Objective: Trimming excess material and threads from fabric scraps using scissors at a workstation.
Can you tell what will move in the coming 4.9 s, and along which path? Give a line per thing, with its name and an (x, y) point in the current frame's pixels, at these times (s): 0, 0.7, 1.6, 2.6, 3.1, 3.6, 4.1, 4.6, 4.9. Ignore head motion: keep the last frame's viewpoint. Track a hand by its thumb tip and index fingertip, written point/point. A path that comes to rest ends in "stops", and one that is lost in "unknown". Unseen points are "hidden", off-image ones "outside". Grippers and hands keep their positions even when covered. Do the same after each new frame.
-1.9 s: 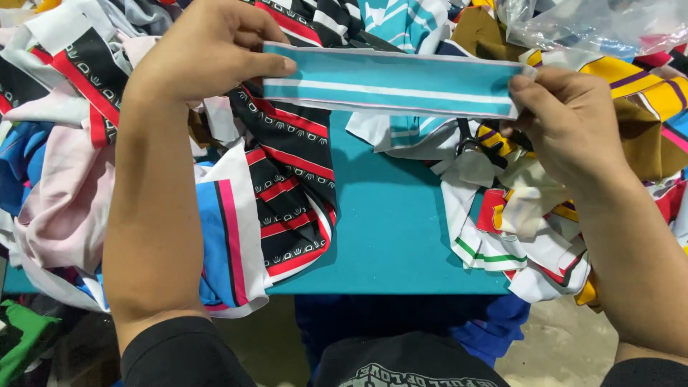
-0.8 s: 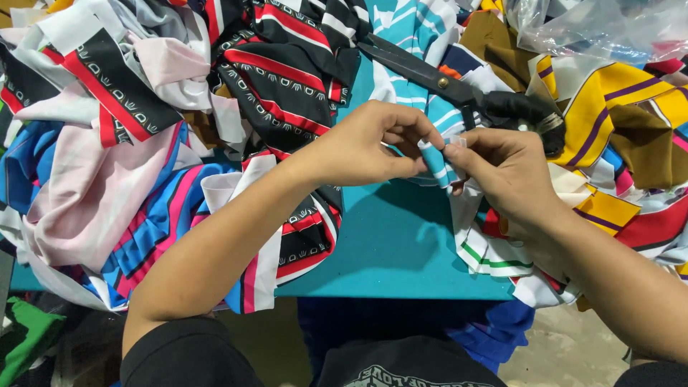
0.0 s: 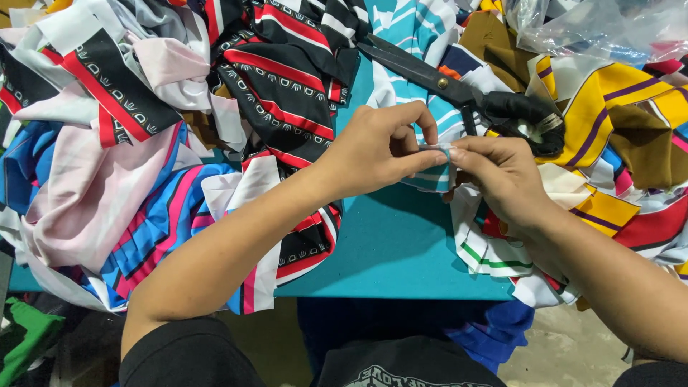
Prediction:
teal fabric strip with white stripe: (434, 169) (432, 162) (412, 159) (424, 151) (423, 161) (418, 168) (413, 166) (418, 156) (422, 151)
left hand: (438, 158)/(434, 148) (438, 143)/(428, 151) (416, 161)/(407, 152) (433, 155)/(420, 150) (410, 135)/(410, 111) (408, 177)/(431, 139) (378, 172)/(393, 155) (382, 154)/(388, 148) (387, 173)/(400, 139)
right hand: (453, 151)/(432, 161) (456, 145)/(428, 151) (485, 222)/(476, 187) (431, 185)/(426, 86) (429, 182)/(425, 163) (429, 178)/(422, 169) (430, 170)/(422, 164) (437, 150)/(433, 143) (450, 134)/(448, 125)

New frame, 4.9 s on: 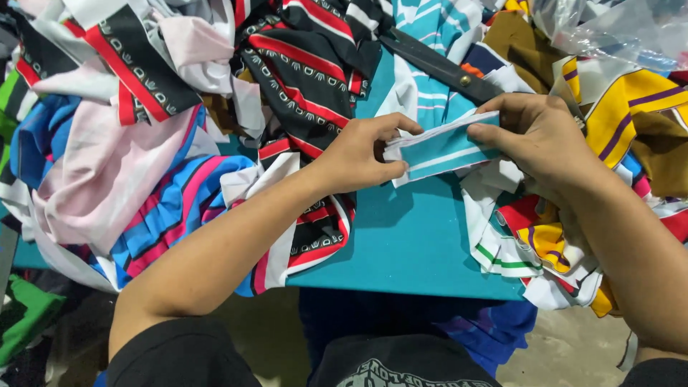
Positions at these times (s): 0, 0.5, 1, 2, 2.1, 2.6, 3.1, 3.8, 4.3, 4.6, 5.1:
teal fabric strip with white stripe: (443, 148) (444, 158) (456, 155) (436, 171) (435, 173) (436, 168) (432, 168) (439, 171) (438, 160) (429, 155) (434, 161)
left hand: (407, 168)/(421, 134) (418, 167)/(420, 162) (420, 176)/(435, 183) (421, 162)/(437, 168) (423, 165)/(442, 166) (420, 167)/(434, 151) (429, 161)/(437, 140) (433, 171)/(442, 149) (430, 171)/(442, 131) (419, 166)/(417, 148) (420, 166)/(430, 150)
right hand: (473, 132)/(470, 123) (479, 146)/(469, 128) (476, 129)/(478, 115) (451, 145)/(446, 127) (448, 143)/(435, 134) (448, 145)/(437, 154) (440, 157)/(433, 152) (440, 153)/(430, 147) (449, 141)/(439, 134) (444, 156)/(437, 141) (441, 166)/(433, 149)

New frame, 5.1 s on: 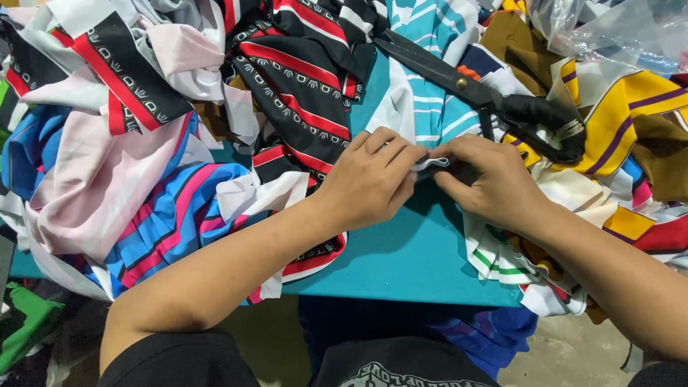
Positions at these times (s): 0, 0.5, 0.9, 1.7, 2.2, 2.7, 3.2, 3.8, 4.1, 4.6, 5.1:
left hand: (414, 172)/(424, 156) (426, 183)/(434, 147) (415, 167)/(419, 170) (414, 160)/(417, 167) (412, 162)/(416, 164) (419, 161)/(422, 165) (411, 152)/(415, 156) (400, 142)/(424, 144) (402, 160)/(420, 146) (411, 169)/(420, 158) (407, 181)/(418, 164)
right hand: (436, 172)/(427, 154) (444, 174)/(432, 159) (448, 161)/(441, 145) (433, 168)/(425, 158) (429, 172)/(419, 164) (436, 162)/(421, 146) (438, 160)/(422, 143) (451, 164)/(422, 151) (440, 164)/(414, 148) (431, 174)/(420, 156) (431, 182)/(424, 166)

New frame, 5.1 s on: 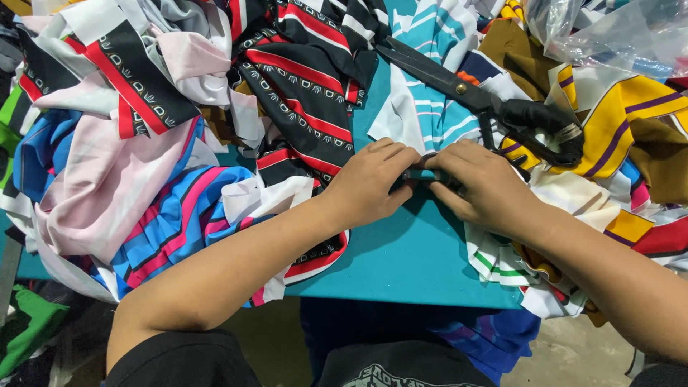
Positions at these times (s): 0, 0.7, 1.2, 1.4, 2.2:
teal fabric strip with white stripe: (421, 174) (433, 165) (434, 160) (457, 146) (602, 60)
left hand: (408, 184)/(419, 167) (419, 171)/(424, 159) (420, 163)/(426, 154) (427, 158)/(432, 143) (500, 129)/(474, 134)
right hand: (431, 185)/(425, 169) (439, 170)/(428, 157) (444, 165)/(432, 153) (468, 148)/(456, 131) (621, 72)/(634, 53)

